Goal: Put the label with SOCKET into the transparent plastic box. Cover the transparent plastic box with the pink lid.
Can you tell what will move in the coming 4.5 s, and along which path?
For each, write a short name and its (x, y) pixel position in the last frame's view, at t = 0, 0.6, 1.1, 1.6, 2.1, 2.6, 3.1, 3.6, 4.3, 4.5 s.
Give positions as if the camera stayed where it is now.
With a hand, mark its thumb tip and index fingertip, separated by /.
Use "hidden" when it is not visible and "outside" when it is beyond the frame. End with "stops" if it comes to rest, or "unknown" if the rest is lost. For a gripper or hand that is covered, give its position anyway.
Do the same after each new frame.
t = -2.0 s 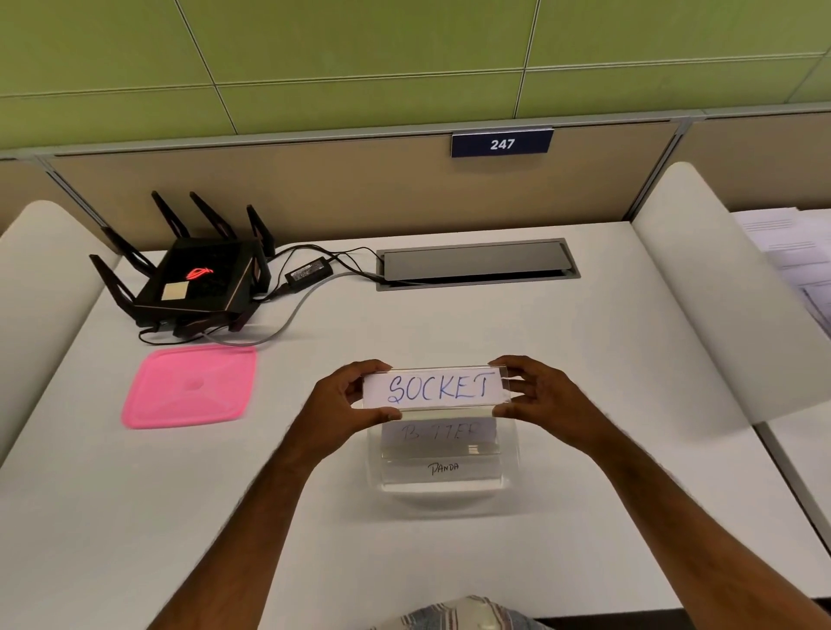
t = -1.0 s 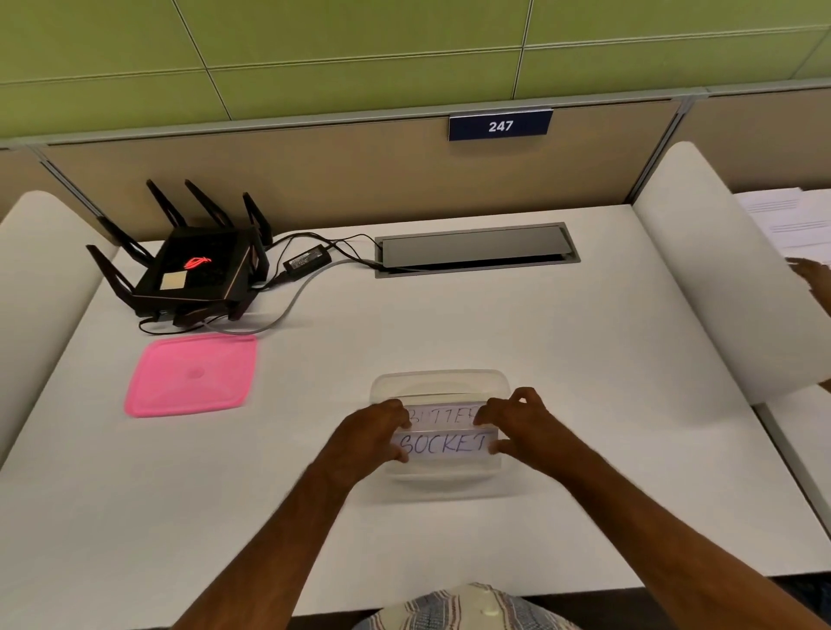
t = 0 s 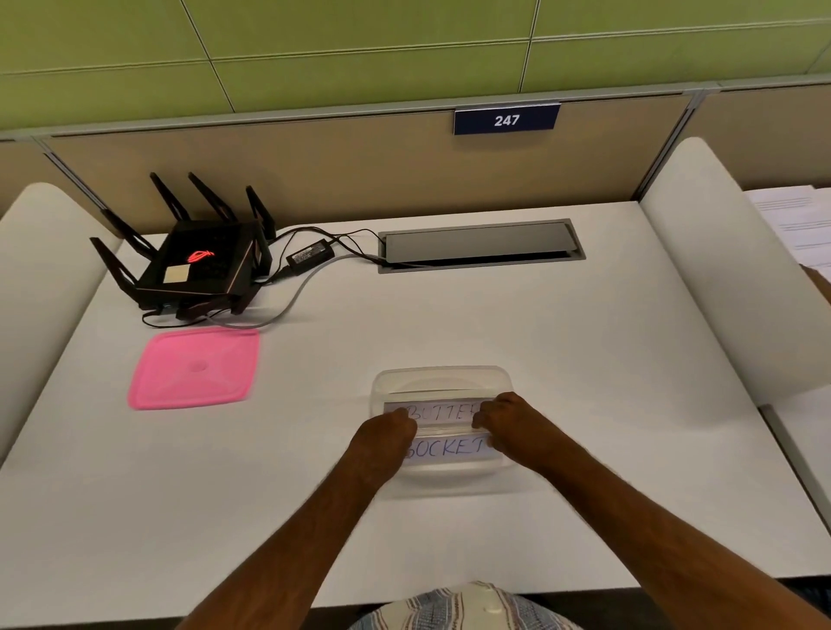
pink plastic lid: (196, 368) (196, 368) (196, 368) (196, 368) (196, 368) (198, 366) (198, 375) (199, 393) (230, 348) (245, 340)
left hand: (407, 429)/(410, 441) (415, 438)/(411, 421) (352, 398)/(337, 373) (250, 392)/(225, 367) (186, 392)/(161, 377) (158, 374)/(132, 378) (145, 370)/(117, 380) (134, 392)/(112, 405) (116, 353)/(145, 355) (129, 346)/(169, 347)
right hand: (490, 433)/(476, 420) (485, 438)/(472, 410) (430, 390)/(434, 363) (350, 361)/(370, 332) (285, 356)/(308, 339) (242, 372)/(269, 356) (233, 364)/(255, 366) (235, 379)/(258, 375) (312, 333)/(295, 341) (325, 311)/(317, 324)

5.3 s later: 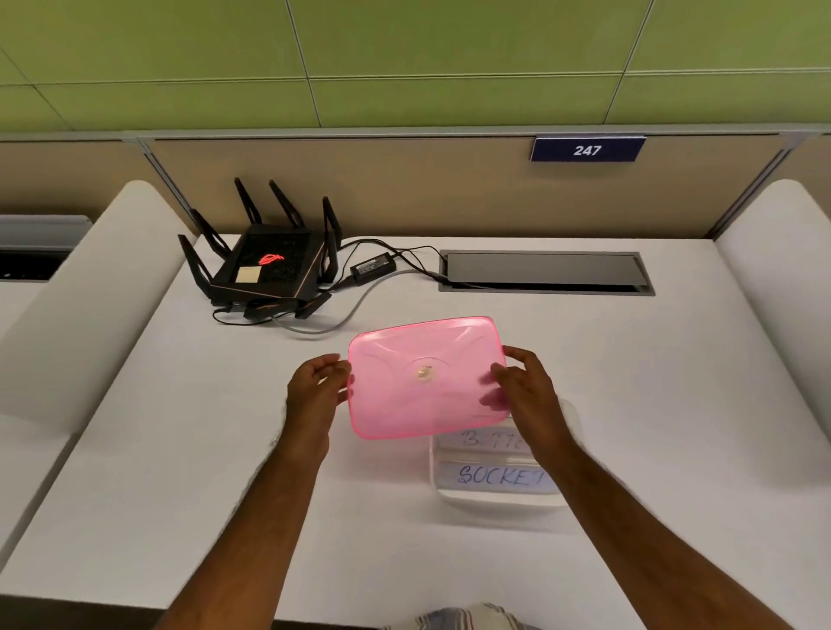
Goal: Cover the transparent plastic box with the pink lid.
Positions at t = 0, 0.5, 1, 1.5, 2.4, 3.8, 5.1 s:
pink plastic lid: (427, 377) (481, 410) (507, 438) (510, 445) stops
left hand: (347, 368)/(339, 359) (404, 393)/(401, 378) (428, 405)/(428, 401) (435, 403)/(435, 400) (438, 402)/(439, 395) (448, 448)/(425, 461) (452, 469)/(444, 522)
right hand: (496, 366)/(499, 351) (544, 398)/(552, 376) (567, 421)/(578, 410) (572, 437)/(584, 428) (557, 421)/(571, 390) (560, 433)/(573, 398) (559, 430)/(571, 396)

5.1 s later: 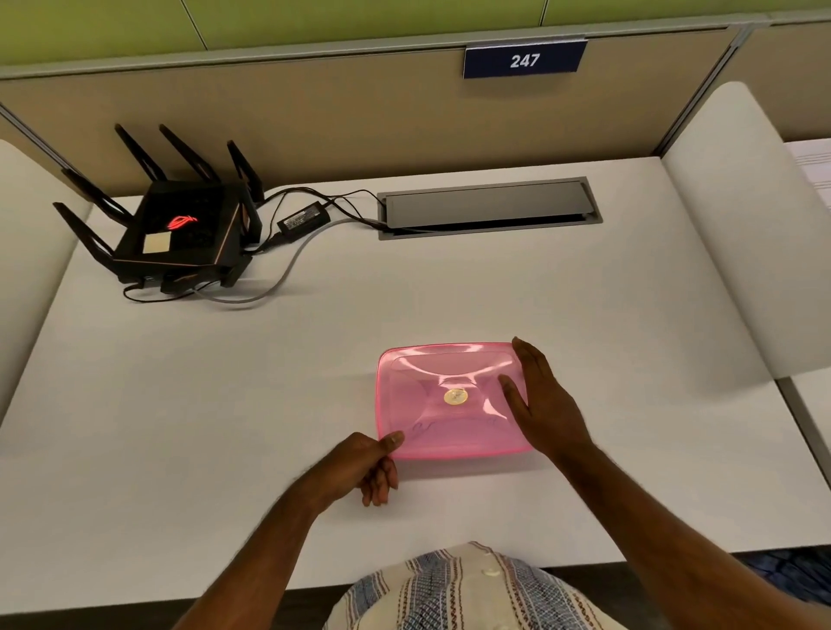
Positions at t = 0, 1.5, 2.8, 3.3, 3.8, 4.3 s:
pink plastic lid: (454, 400) (454, 398) (454, 398) (453, 398) (454, 397) (452, 370)
transparent plastic box: (454, 412) (454, 412) (454, 408) (453, 410) (454, 409) (452, 382)
left hand: (399, 430)/(397, 482) (387, 350)/(389, 352) (382, 354)/(384, 351) (387, 432)/(373, 400) (385, 420)/(374, 399) (388, 402)/(383, 374)
right hand: (506, 377)/(517, 340) (486, 357)/(489, 342) (523, 345)/(510, 349) (528, 420)/(525, 399) (532, 416)/(528, 391) (516, 386)/(516, 359)

